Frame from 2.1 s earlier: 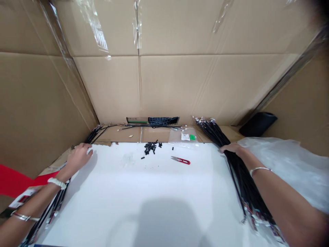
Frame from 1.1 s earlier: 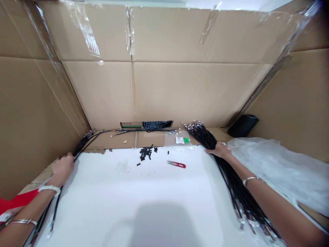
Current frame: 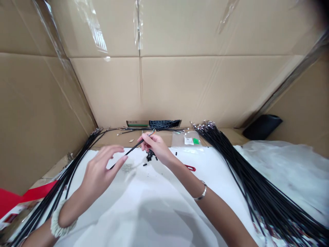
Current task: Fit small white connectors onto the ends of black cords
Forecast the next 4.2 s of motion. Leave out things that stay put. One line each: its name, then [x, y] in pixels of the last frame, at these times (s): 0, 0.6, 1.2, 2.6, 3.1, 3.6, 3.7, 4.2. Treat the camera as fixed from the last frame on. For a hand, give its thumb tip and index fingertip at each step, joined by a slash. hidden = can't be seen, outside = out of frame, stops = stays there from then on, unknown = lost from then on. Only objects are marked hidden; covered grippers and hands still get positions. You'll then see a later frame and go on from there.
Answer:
black cord with colored wire ends: [111, 168] [86, 194] [52, 197] [89, 158] [95, 154] [96, 155] [96, 156] [82, 173]
left hand: [126, 155]/[124, 153] [140, 129]/[142, 130] [118, 120]/[123, 122] [130, 125]/[132, 135] [136, 127]/[135, 140] [139, 129]/[138, 142] stops
right hand: [141, 132]/[139, 142] [136, 145]/[133, 142] [137, 170]/[138, 169] [154, 117]/[156, 118] [146, 123]/[146, 124] [142, 127]/[144, 127] stops

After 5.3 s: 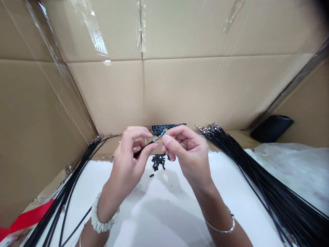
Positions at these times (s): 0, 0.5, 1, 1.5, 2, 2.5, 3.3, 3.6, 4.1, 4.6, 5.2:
black cord with colored wire ends: [89, 210] [82, 232] [77, 237] [76, 234] [88, 187] [91, 176] [92, 172] [92, 172] [91, 174] [92, 178] [92, 181]
left hand: [154, 144]/[149, 138] [151, 140]/[155, 141] [154, 141]/[156, 139] [151, 139]/[152, 141] [146, 141]/[147, 142] [145, 141]/[147, 142] [145, 142]/[146, 145] [145, 141]/[146, 144] [143, 140]/[146, 143] [145, 141]/[148, 143] [146, 141]/[149, 144]
right hand: [162, 135]/[165, 140] [160, 137]/[162, 144] [157, 141]/[156, 146] [155, 136]/[159, 140] [153, 134]/[154, 134] [154, 137]/[152, 138] [152, 139]/[151, 139] [150, 140]/[149, 141] [151, 141]/[149, 140] [150, 141]/[149, 140] [152, 142]/[151, 142]

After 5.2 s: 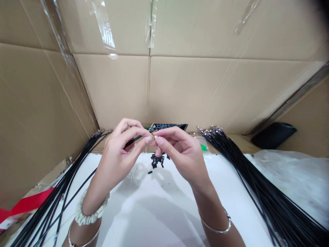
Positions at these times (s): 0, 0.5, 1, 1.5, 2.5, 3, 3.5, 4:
black cord with colored wire ends: [95, 171] [93, 172] [72, 209] [95, 182] [100, 172] [98, 172] [95, 179] [95, 179]
small white connector: [156, 137] [155, 139] [160, 145] [150, 128] [141, 125] [136, 125] [142, 128] [148, 132]
left hand: [150, 137]/[152, 140] [149, 137]/[151, 140] [154, 140]/[155, 145] [148, 131]/[147, 133] [150, 137]/[155, 133] [147, 135]/[151, 134] [149, 135]/[151, 136] [147, 137]/[147, 126]
right hand: [156, 138]/[155, 137] [154, 139]/[155, 140] [159, 134]/[159, 136] [158, 133]/[158, 138] [161, 137]/[159, 137] [159, 137]/[158, 138] [159, 135]/[158, 135] [161, 132]/[161, 135]

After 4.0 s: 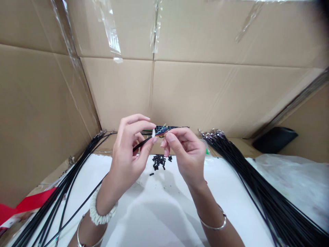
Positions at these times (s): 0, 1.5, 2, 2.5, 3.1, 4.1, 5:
black cord with colored wire ends: [103, 178] [90, 207] [89, 206] [112, 165] [115, 163] [105, 165] [104, 163]
small white connector: [154, 133] [152, 125] [150, 124] [163, 132] [170, 138] [169, 144] [167, 144]
left hand: [153, 138]/[154, 128] [158, 139]/[162, 137] [158, 138]/[160, 139] [158, 140]/[165, 143] [158, 144]/[166, 144] [156, 145]/[156, 145] [155, 144]/[155, 144]
right hand: [167, 134]/[166, 136] [165, 141]/[163, 141] [164, 135]/[164, 139] [178, 133]/[177, 144] [172, 138]/[171, 146] [168, 144]/[173, 152] [166, 144]/[171, 153]

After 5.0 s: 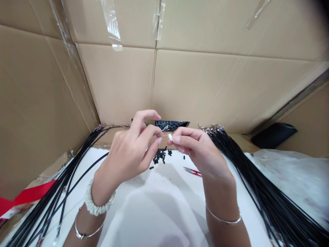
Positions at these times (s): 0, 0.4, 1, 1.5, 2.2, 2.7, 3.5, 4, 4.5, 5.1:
black cord with colored wire ends: [104, 156] [105, 156] [105, 156] [99, 174] [105, 163] [106, 161] [102, 159] [101, 158] stops
small white connector: [170, 137] [167, 138] [168, 136] [166, 130] [167, 122] [169, 128] [165, 132] [164, 133] stops
left hand: [158, 137]/[158, 137] [157, 135]/[158, 136] [157, 134]/[159, 134] [158, 130]/[158, 131] [158, 132]/[160, 131] [160, 134]/[160, 134] [157, 134]/[156, 134] stops
right hand: [169, 137]/[174, 146] [167, 138]/[171, 147] [167, 133]/[169, 144] [167, 129]/[167, 134] [165, 130]/[165, 135] [169, 127]/[167, 138] [164, 131]/[164, 143] [163, 132]/[162, 141] stops

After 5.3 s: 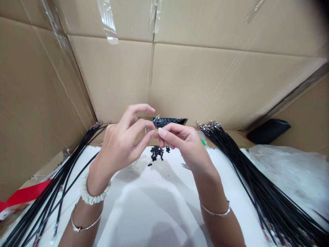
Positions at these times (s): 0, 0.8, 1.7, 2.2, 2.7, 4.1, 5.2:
black cord with colored wire ends: [95, 156] [94, 159] [94, 173] [103, 160] [102, 160] [92, 169] [101, 157]
small white connector: [160, 130] [158, 130] [165, 137] [164, 137] [164, 133] [161, 130] [160, 130]
left hand: [152, 130]/[152, 131] [152, 130]/[152, 131] [158, 129]/[157, 126] [159, 127]/[159, 128] [155, 128]/[157, 130] [154, 130]/[155, 130] [154, 129]/[153, 130]
right hand: [158, 131]/[159, 141] [155, 131]/[157, 140] [162, 125]/[162, 130] [161, 125]/[161, 131] [166, 121]/[166, 122] [159, 129]/[160, 131] [159, 129]/[159, 131]

